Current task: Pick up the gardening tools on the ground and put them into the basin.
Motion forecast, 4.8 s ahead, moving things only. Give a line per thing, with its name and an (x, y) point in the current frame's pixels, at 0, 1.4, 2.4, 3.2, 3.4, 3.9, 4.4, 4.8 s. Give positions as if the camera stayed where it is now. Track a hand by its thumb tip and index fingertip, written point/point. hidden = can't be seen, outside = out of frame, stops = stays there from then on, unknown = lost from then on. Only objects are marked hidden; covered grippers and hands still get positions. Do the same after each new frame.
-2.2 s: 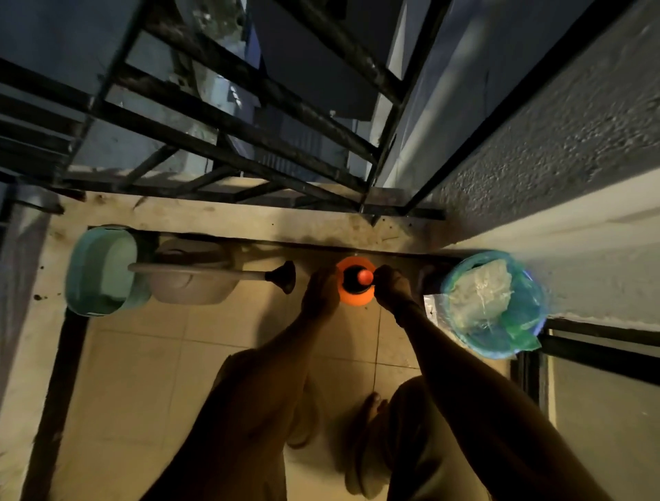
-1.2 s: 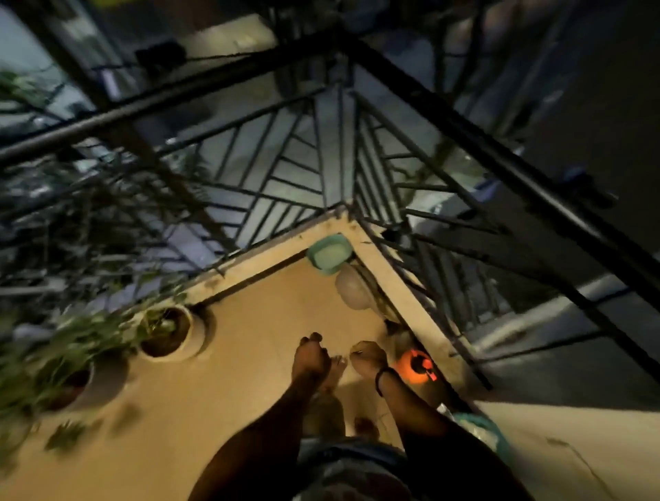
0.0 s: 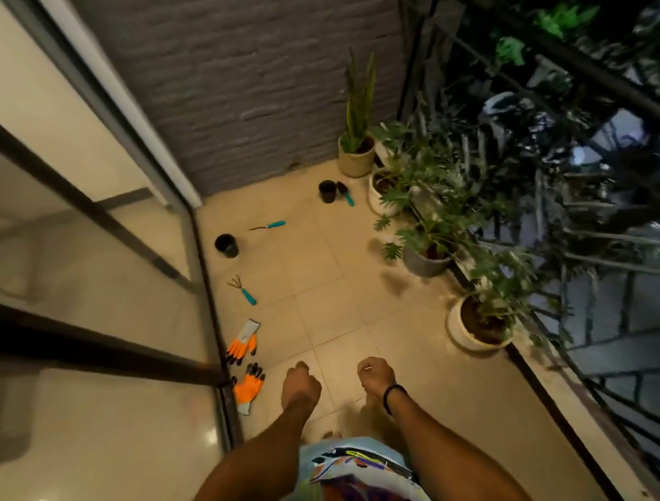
trowel with teal handle: (345, 193) (345, 193) (343, 189) (299, 202) (281, 178) (258, 135) (278, 179) (322, 264)
thin weeder with teal handle: (270, 225) (270, 225) (270, 225) (268, 218) (256, 202) (245, 170) (306, 226) (380, 301)
left hand: (309, 374)/(305, 368) (305, 163)/(303, 166) (297, 213)/(295, 218) (274, 215)/(271, 222) (263, 196)/(262, 204) (255, 158)/(254, 168) (312, 213)/(320, 221) (376, 283)/(387, 287)
right hand: (362, 373)/(354, 372) (339, 163)/(339, 171) (346, 200)/(350, 199) (304, 211)/(307, 212) (289, 187)/(291, 188) (273, 146)/(276, 147) (291, 187)/(297, 183) (333, 261)/(334, 249)

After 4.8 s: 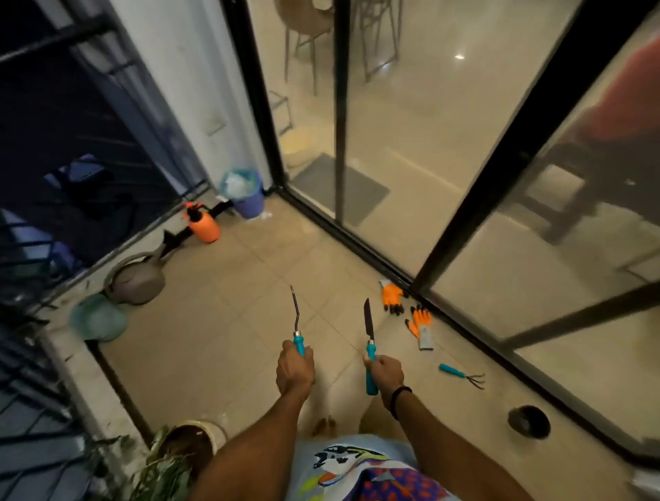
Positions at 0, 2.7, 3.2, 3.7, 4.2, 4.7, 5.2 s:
trowel with teal handle: (369, 336) hidden (98, 317) (98, 317) hidden hidden hidden
thin weeder with teal handle: (297, 334) hidden (87, 323) (87, 323) hidden hidden hidden

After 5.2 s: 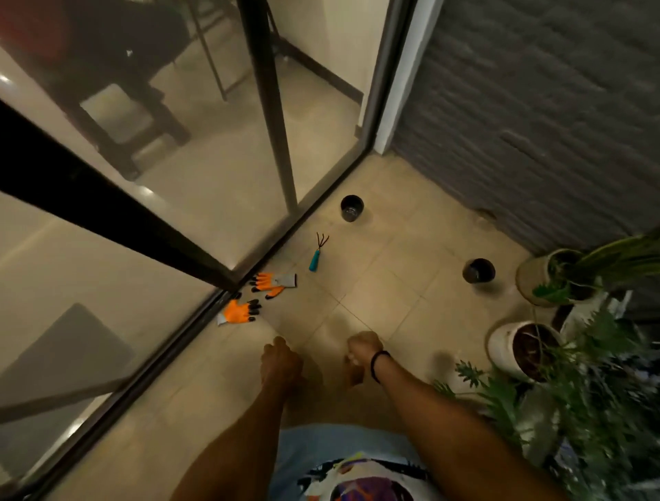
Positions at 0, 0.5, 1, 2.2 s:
three-pronged hand rake with teal handle: (318, 253) (318, 253) (317, 253) (269, 321)
left hand: (293, 352)/(285, 342) (299, 262)/(294, 260) (312, 265)/(307, 262) (284, 363)/(269, 361)
right hand: (351, 342)/(346, 344) (324, 259)/(321, 261) (314, 246)/(319, 252) (263, 317)/(269, 320)

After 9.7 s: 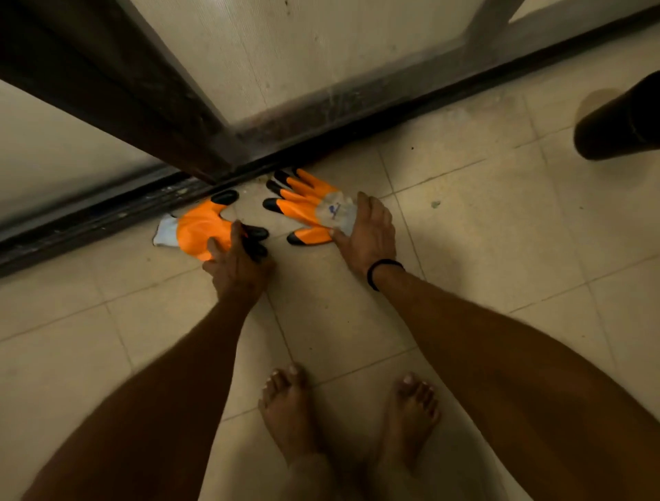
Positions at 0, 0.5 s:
orange gardening glove: (207, 231) (241, 299)
orange gardening glove: (317, 207) (358, 276)
left hand: (268, 262)/(238, 225) (248, 345)/(242, 305)
right hand: (334, 231)/(363, 198) (343, 301)/(362, 278)

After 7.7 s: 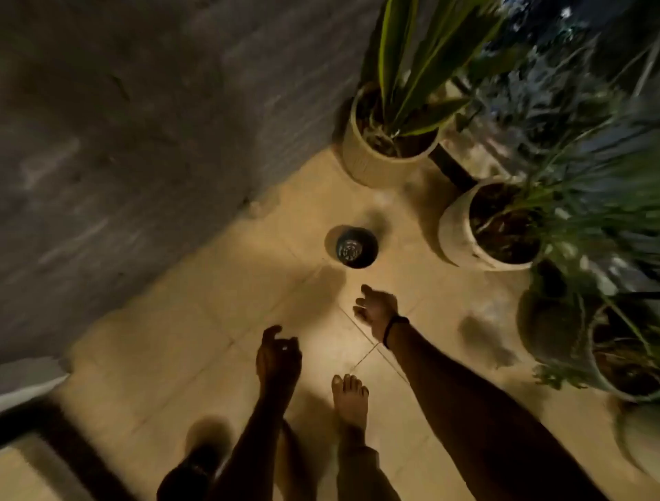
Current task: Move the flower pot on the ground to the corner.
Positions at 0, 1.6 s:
left hand: (297, 333)/(285, 323) outside
right hand: (360, 288)/(360, 295) outside

